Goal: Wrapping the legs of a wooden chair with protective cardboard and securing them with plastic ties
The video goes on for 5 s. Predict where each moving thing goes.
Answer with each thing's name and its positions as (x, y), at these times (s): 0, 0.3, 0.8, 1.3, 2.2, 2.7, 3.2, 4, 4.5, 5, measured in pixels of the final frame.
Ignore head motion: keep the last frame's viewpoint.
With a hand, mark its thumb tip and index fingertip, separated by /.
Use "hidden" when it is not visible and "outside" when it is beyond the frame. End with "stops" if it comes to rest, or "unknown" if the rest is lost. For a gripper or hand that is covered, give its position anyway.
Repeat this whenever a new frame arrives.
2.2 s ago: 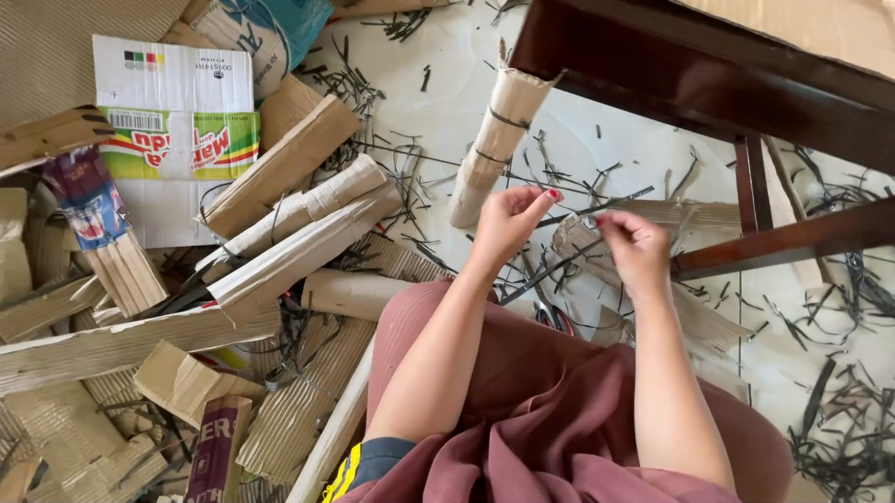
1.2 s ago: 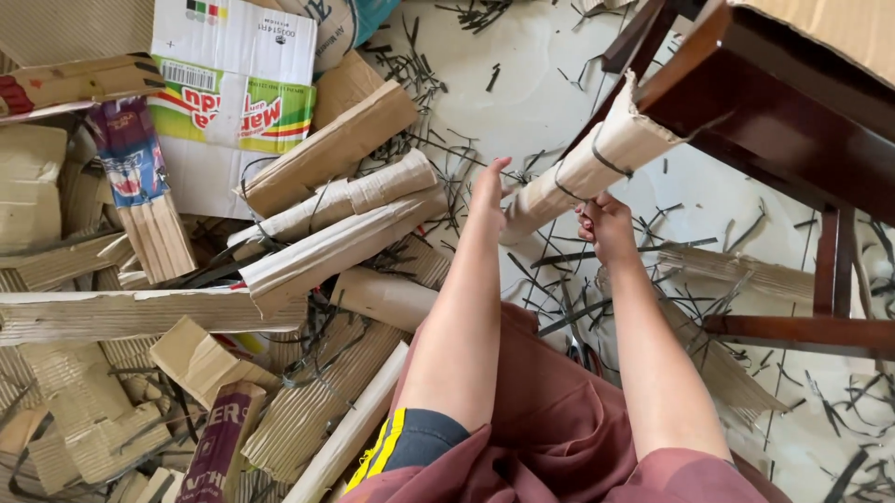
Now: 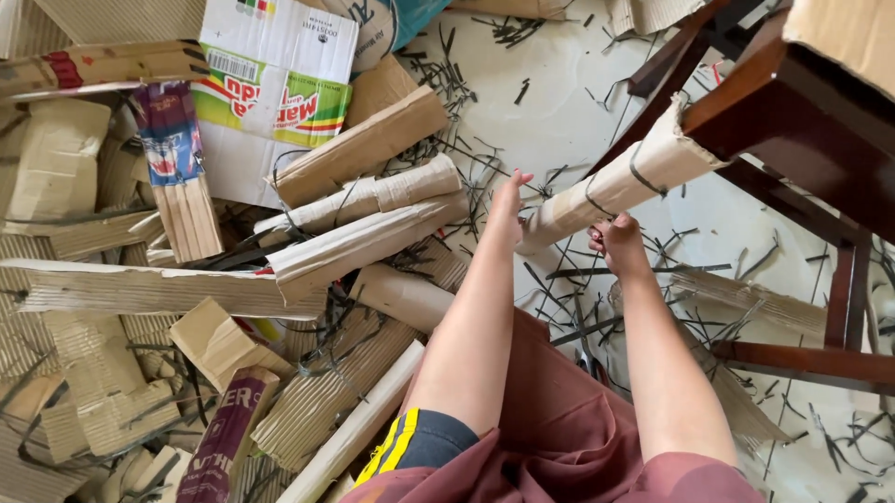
thin translucent plastic tie: (585, 228) (576, 229) (564, 249) (580, 250) (581, 228) (571, 230) (570, 233) (578, 244) (589, 239) (591, 231)
left hand: (518, 170)/(533, 174) (525, 190)/(526, 180) (541, 232)/(542, 230) (580, 240)/(590, 241) (564, 238)/(574, 217) (560, 241)/(571, 200) (573, 231)/(565, 234) (563, 249)/(568, 260) (585, 240)/(599, 238) (588, 235)/(580, 237)
right hand: (607, 220)/(593, 215) (591, 228)/(593, 224) (575, 244)/(575, 237) (580, 255)/(580, 251) (581, 228)/(610, 222) (574, 232)/(572, 235) (576, 233)/(574, 236) (592, 217)/(591, 226) (589, 245)/(584, 243) (591, 239)/(602, 232)

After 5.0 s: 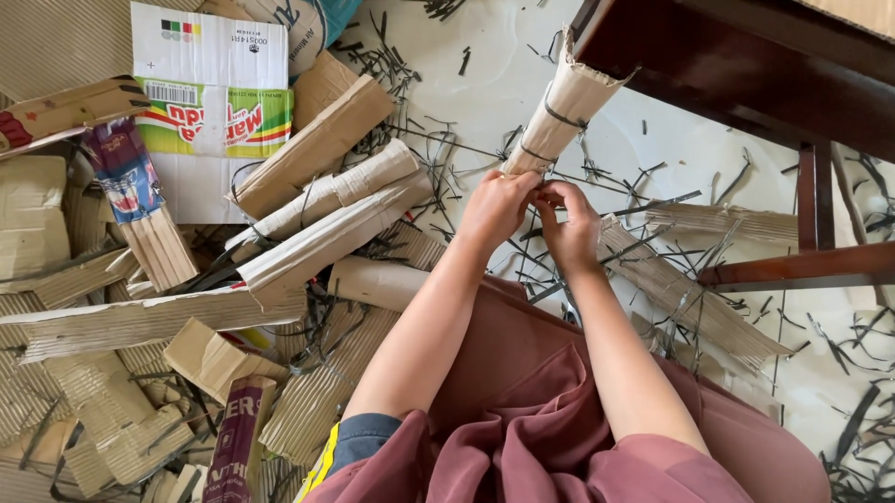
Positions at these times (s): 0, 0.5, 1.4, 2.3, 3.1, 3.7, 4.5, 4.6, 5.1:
black-handled scissors: (571, 307) (571, 307) (571, 307) (571, 307) (571, 307) (577, 312) (639, 304) (619, 290) (618, 258)
thin translucent plastic tie: (537, 190) (538, 190) (522, 195) (527, 191) (530, 213) (538, 196) (515, 189) (512, 190) (521, 189)
left hand: (537, 194)/(530, 197) (538, 187)/(537, 187) (521, 196)/(523, 191) (517, 193)/(516, 191) (529, 215)/(530, 205) (538, 200)/(541, 201) (515, 190)/(506, 210) (514, 194)/(505, 211) (518, 184)/(536, 193)
right hand: (537, 198)/(545, 189) (540, 194)/(532, 198) (525, 192)/(526, 195) (538, 189)/(540, 188) (533, 218)/(534, 209) (592, 327)/(600, 332) (642, 321)/(627, 316) (634, 317)/(616, 318) (638, 291)/(622, 293)

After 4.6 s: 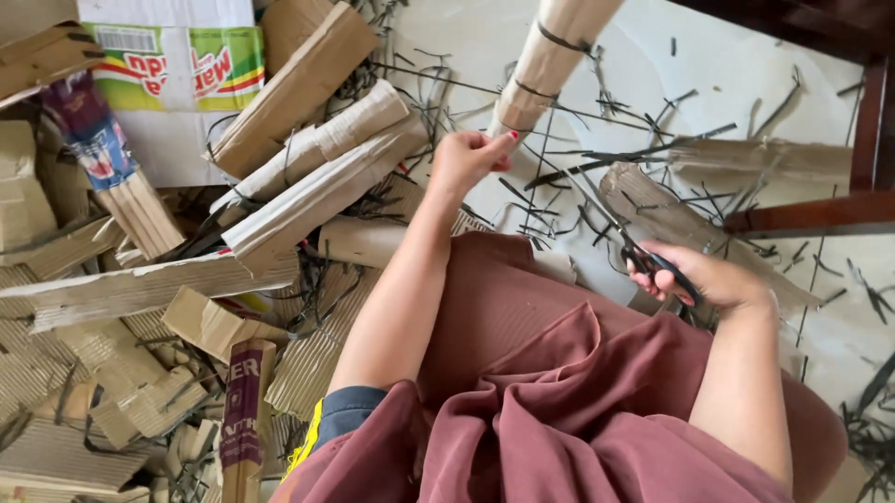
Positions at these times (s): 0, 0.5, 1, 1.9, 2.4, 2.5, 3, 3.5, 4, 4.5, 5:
black-handled scissors: (632, 247) (625, 211) (595, 191) (569, 173) (624, 254) (619, 255) (571, 243) stops
thin translucent plastic tie: (510, 134) (523, 132) (514, 134) (516, 153) (586, 189) (588, 187) (527, 185) (590, 191) (568, 187) (542, 173) (539, 120)
left hand: (512, 139)/(504, 159) (520, 126)/(541, 136) (509, 131)/(518, 131) (521, 152)/(522, 161) (580, 191)/(580, 193) (586, 191)/(585, 183) (517, 186)/(521, 193) (588, 194)/(585, 178) (552, 178)/(556, 196) (527, 171)/(532, 175) (456, 150)/(452, 146)
right hand: (649, 274)/(629, 275) (655, 246)/(637, 247) (646, 224)/(623, 238) (603, 200)/(610, 218) (618, 282)/(624, 280) (614, 277)/(616, 269) (554, 189)/(564, 199) (608, 196)/(604, 187) (575, 186)/(580, 151) (548, 168)/(551, 159) (608, 137)/(607, 136)

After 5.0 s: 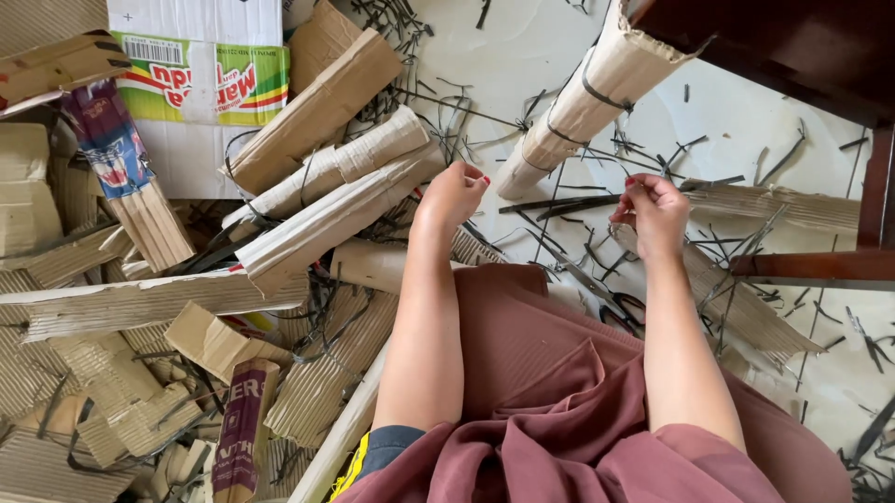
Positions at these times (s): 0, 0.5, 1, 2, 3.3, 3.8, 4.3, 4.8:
thin translucent plastic tie: (566, 162) (569, 152) (537, 172) (531, 208) (518, 210) (532, 199) (544, 199) (543, 200)
left hand: (483, 186)/(478, 181) (490, 143)/(490, 122) (500, 180)/(506, 171) (521, 207)/(520, 199) (506, 209)/(519, 214) (514, 217)/(506, 221) (531, 211)/(528, 212) (542, 195)/(532, 196)
right hand: (632, 183)/(630, 181) (583, 153)/(578, 163) (565, 167)/(562, 190) (524, 219)/(526, 217) (524, 208)/(524, 203) (559, 179)/(558, 182) (556, 192)/(549, 191) (544, 215)/(544, 213)

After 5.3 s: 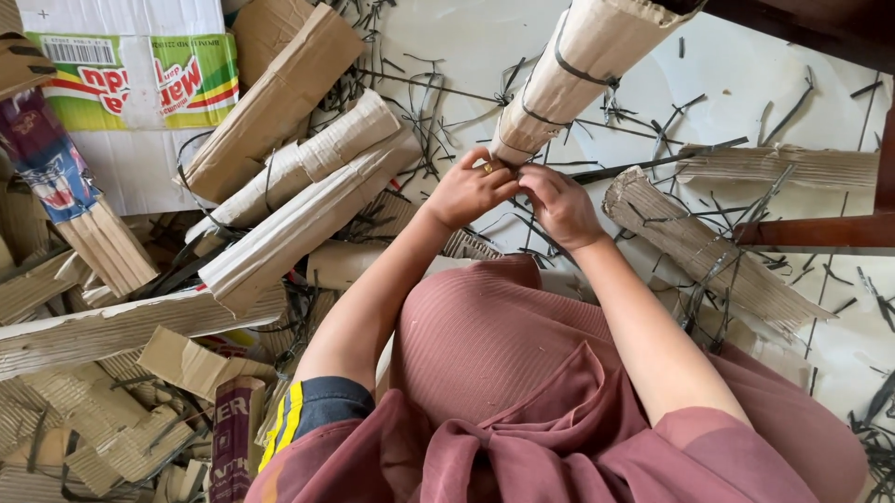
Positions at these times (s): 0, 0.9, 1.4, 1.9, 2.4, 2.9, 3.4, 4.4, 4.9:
black-handled scissors: (640, 286) (640, 286) (640, 286) (640, 286) (640, 286) (640, 286) (598, 279) (583, 243) (592, 247)
thin translucent plastic tie: (516, 172) (518, 174) (519, 172) (513, 180) (516, 170) (512, 182) (502, 182) (508, 189) (510, 206)
left hand: (520, 182)/(512, 187) (515, 178)/(513, 175) (512, 186)/(509, 173) (513, 180)/(507, 175) (491, 166)/(495, 171) (521, 175)/(513, 178) (506, 174)/(497, 173) (509, 199)/(503, 201) (504, 205)/(500, 203)
right hand: (521, 181)/(519, 179) (530, 173)/(525, 176) (524, 172)/(523, 177) (517, 175)/(516, 178) (543, 165)/(540, 164) (506, 201)/(505, 199) (612, 298)/(618, 288) (588, 257)/(596, 256) (586, 269)/(609, 267)

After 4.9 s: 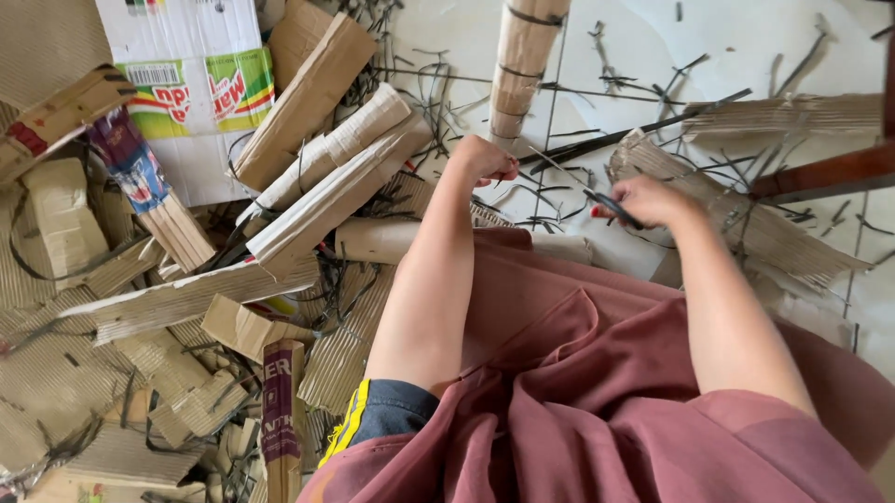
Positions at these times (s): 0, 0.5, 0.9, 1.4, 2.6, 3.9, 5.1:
black-handled scissors: (587, 193) (607, 227) (610, 245) stops
thin translucent plastic tie: (513, 168) (577, 207) (601, 192) (546, 199) (616, 213) (615, 232) (628, 258)
folded corrugated cardboard sleeve: (737, 217) (737, 217) (737, 217) (737, 217) (737, 217) (752, 186) outside
left hand: (508, 166)/(505, 167) (588, 216)/(572, 191) (588, 203)/(599, 194) (538, 215)/(542, 200) (615, 212)/(615, 213) (618, 241)/(629, 225) (626, 271)/(627, 259)
right hand: (588, 219)/(613, 219) (646, 239)/(643, 240) (766, 257)/(753, 250) (665, 214)/(653, 204) (600, 233)/(602, 235) (781, 245)/(789, 238) outside

